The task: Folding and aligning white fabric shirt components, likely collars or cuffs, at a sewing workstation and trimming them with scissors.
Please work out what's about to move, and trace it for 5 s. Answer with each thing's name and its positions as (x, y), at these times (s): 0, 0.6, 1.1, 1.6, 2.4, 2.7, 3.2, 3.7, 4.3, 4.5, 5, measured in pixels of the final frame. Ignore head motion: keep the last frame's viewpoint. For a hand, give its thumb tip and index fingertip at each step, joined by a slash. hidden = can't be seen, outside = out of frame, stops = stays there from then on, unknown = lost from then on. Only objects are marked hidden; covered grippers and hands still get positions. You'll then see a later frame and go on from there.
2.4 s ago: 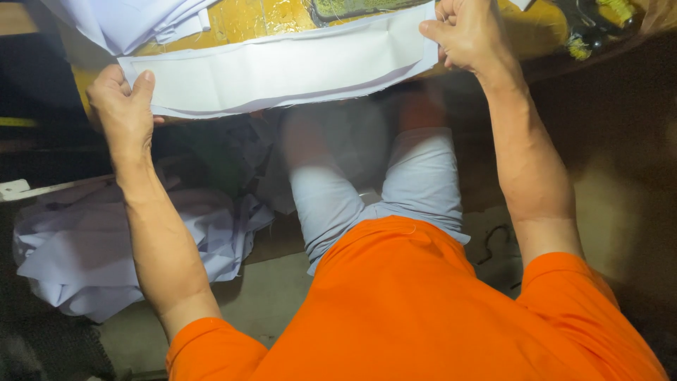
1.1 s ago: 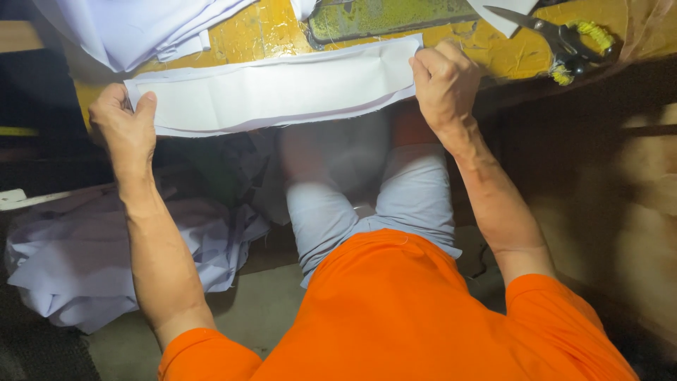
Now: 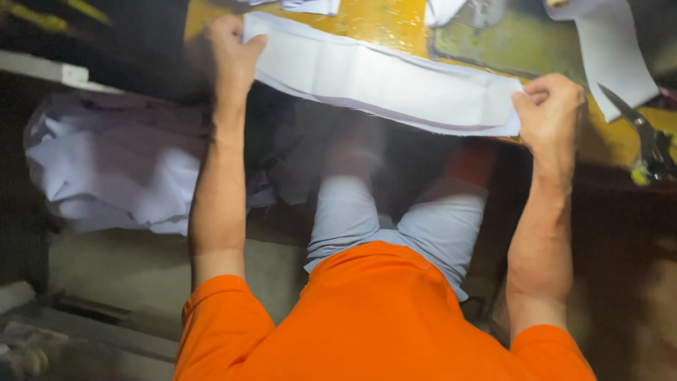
layered white fabric collar strip: (383, 83) (380, 78) (386, 78) (390, 83) (420, 133) (420, 131) (422, 130) (407, 133) (409, 111) (416, 109) (418, 108)
left hand: (263, 38)/(241, 44) (258, 26)/(244, 50) (261, 26)/(249, 38) (268, 27)/(256, 40) (339, 36)/(326, 45) (338, 35)/(324, 48) (337, 37)/(322, 26) (339, 26)/(335, 27) outside outside outside
right hand: (521, 97)/(525, 92) (526, 92)/(533, 95) (525, 95)/(535, 97) (527, 104)/(535, 104) (520, 208)/(528, 211) (522, 207)/(530, 210) (528, 213)/(536, 216) (491, 225)/(505, 216) (433, 242)/(432, 247) (433, 240)/(437, 248) (432, 238)/(440, 245)

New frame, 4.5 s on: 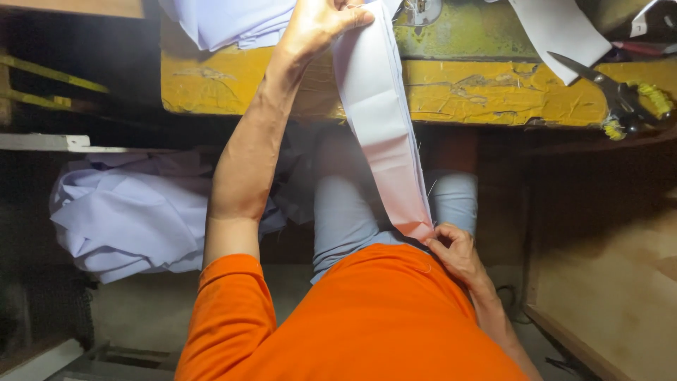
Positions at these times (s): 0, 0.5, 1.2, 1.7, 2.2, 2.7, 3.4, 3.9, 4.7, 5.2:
layered white fabric collar strip: (379, 119) (381, 117) (385, 106) (386, 120) (381, 120) (377, 112) (374, 112) (386, 121) (388, 112) (388, 99)
left hand: (373, 14)/(340, 12) (378, 10)/(359, 12) (399, 49)/(400, 21) (401, 65)/(408, 33) (404, 68)/(397, 69) (398, 36)/(398, 44) (394, 22)/(391, 33) (416, 26)/(415, 26) (412, 29)/(404, 30) (406, 7)/(398, 10)
right hand: (427, 239)/(432, 246) (426, 238)/(435, 244) (404, 71)/(422, 59) (398, 75)/(409, 72) (395, 80)/(406, 74) (392, 103)/(399, 107) (392, 124)/(399, 124) (407, 126)/(413, 113) (404, 109)/(417, 55) (404, 88)/(415, 33)

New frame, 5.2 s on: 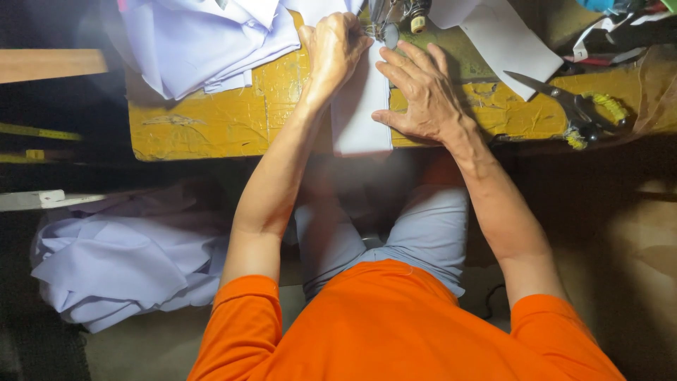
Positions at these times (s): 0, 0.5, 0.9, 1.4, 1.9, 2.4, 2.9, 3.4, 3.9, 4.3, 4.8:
layered white fabric collar strip: (361, 127) (360, 124) (361, 123) (361, 126) (361, 136) (362, 147) (369, 151) (363, 145) (362, 146) (360, 144) (357, 129)
right hand: (374, 117)/(378, 64) (373, 114)/(379, 63) (374, 112)/(379, 61) (373, 104)/(378, 57) (386, 94)/(393, 66) (381, 201)/(384, 208) (389, 177)/(397, 162) (377, 193)/(375, 200) (380, 197)/(379, 203) (380, 193)/(379, 199) (390, 162)/(376, 153)

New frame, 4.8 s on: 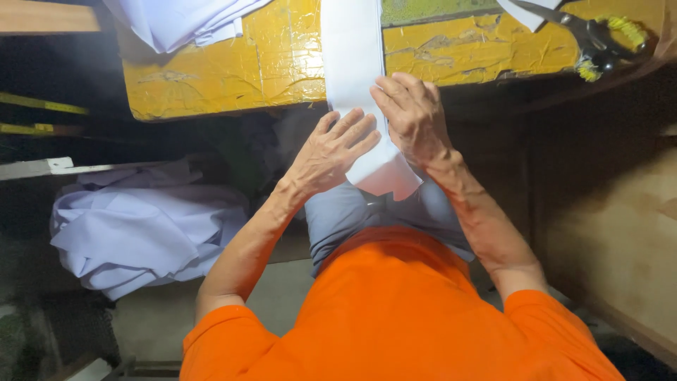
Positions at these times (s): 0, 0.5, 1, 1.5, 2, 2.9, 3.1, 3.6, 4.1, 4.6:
layered white fabric collar strip: (353, 72) (350, 54) (358, 65) (360, 61) (360, 53) (363, 38) (362, 30) (353, 43) (356, 50) (356, 51)
left hand: (361, 155)/(380, 134) (371, 112)/(374, 109) (370, 58)/(370, 29) (370, 45)/(372, 9) (366, 41)/(368, 11) (361, 12)/outside (358, 43)/(368, 17) (355, 103)/(369, 85) (369, 95)/(371, 88) (382, 120)/(370, 90)
right hand: (389, 105)/(373, 95) (392, 109)/(372, 97) (394, 98)/(373, 89) (392, 71)/(374, 69) (391, 57)/(372, 48) (386, 18)/(371, 11) (388, 18)/(369, 10) (404, 95)/(378, 81) (399, 118)/(405, 108) (375, 113)/(390, 123)

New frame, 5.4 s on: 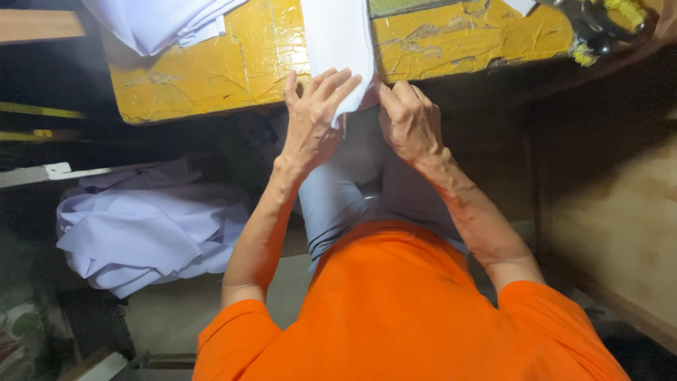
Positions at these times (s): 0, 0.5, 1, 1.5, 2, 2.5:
layered white fabric collar strip: (338, 40) (333, 28) (327, 8) outside (329, 2) outside
left hand: (338, 105)/(357, 77) (346, 119)/(362, 81) (333, 80)/(355, 61) (339, 52)/(353, 32) (351, 52)/(354, 38) (346, 48)/(347, 33)
right hand: (391, 101)/(374, 80) (388, 96)/(383, 102) (379, 77)/(369, 83) (378, 49)/(366, 49) (383, 70)/(385, 77) (373, 67)/(365, 71)

